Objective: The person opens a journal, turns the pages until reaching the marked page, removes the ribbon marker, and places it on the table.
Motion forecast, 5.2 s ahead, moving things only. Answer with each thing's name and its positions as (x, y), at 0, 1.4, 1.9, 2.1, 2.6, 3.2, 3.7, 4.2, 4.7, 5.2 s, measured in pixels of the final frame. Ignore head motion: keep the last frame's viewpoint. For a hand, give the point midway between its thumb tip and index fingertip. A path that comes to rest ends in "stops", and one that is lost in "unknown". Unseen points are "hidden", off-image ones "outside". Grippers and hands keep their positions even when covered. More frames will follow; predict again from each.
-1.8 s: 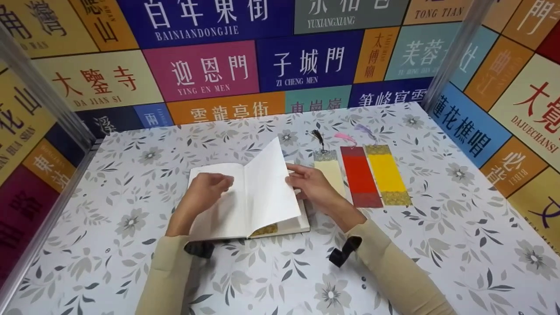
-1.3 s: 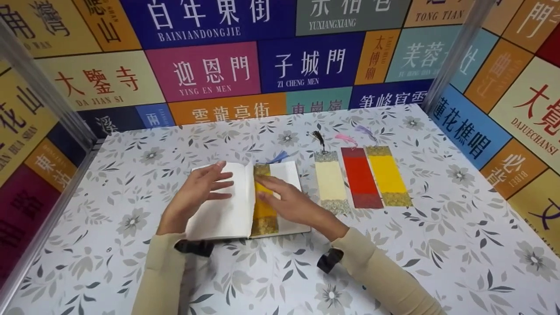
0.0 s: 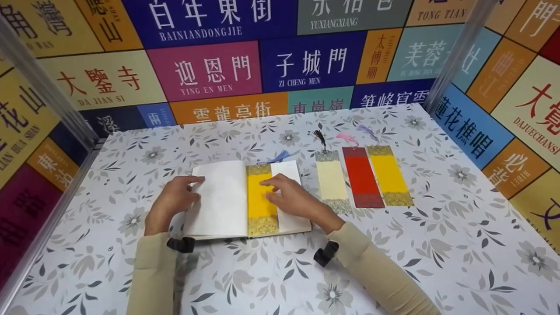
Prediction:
yellow bookmark with blue tassel: (261, 199) (261, 200) (262, 200) (264, 199) (267, 196) (267, 194) (268, 195) (277, 180) (312, 155) (359, 144)
left hand: (206, 184) (218, 195) (229, 195) (234, 197) (234, 200) (236, 202) (238, 203) stops
right hand: (268, 186) (277, 183) (271, 189) (273, 188) (278, 185) (276, 189) (280, 181) (292, 167) (328, 142) (374, 131)

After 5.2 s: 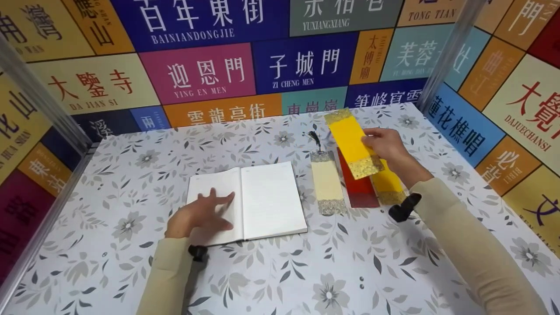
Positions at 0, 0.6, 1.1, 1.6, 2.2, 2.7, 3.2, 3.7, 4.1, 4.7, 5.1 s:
yellow bookmark with blue tassel: (353, 144) (379, 135) (403, 133) (410, 158) (414, 174) stops
left hand: (238, 205) (238, 204) (238, 204) (238, 204) (239, 204) (238, 204) (238, 204) (237, 205) (231, 206) (203, 192) (195, 193)
right hand: (367, 130) (395, 125) (419, 128) (426, 149) (427, 169) (425, 170) (420, 172) (378, 163) (343, 170) (309, 186) (300, 194)

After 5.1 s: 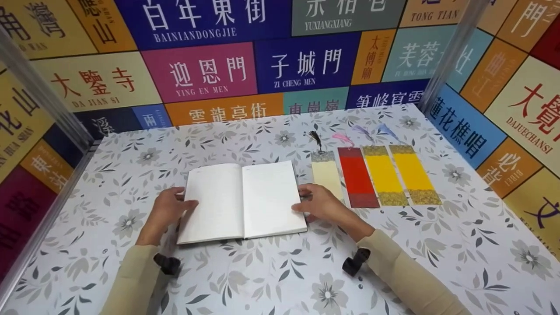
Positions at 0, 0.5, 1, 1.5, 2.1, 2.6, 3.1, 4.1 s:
black-covered journal: (243, 201) (242, 201) (243, 198) (249, 195) (266, 195) (272, 195) stops
left hand: (195, 191) (193, 189) (193, 176) (208, 160) (251, 169) (288, 200) unknown
right hand: (300, 194) (301, 197) (302, 196) (303, 195) (304, 182) (303, 187) (302, 194) (304, 195)

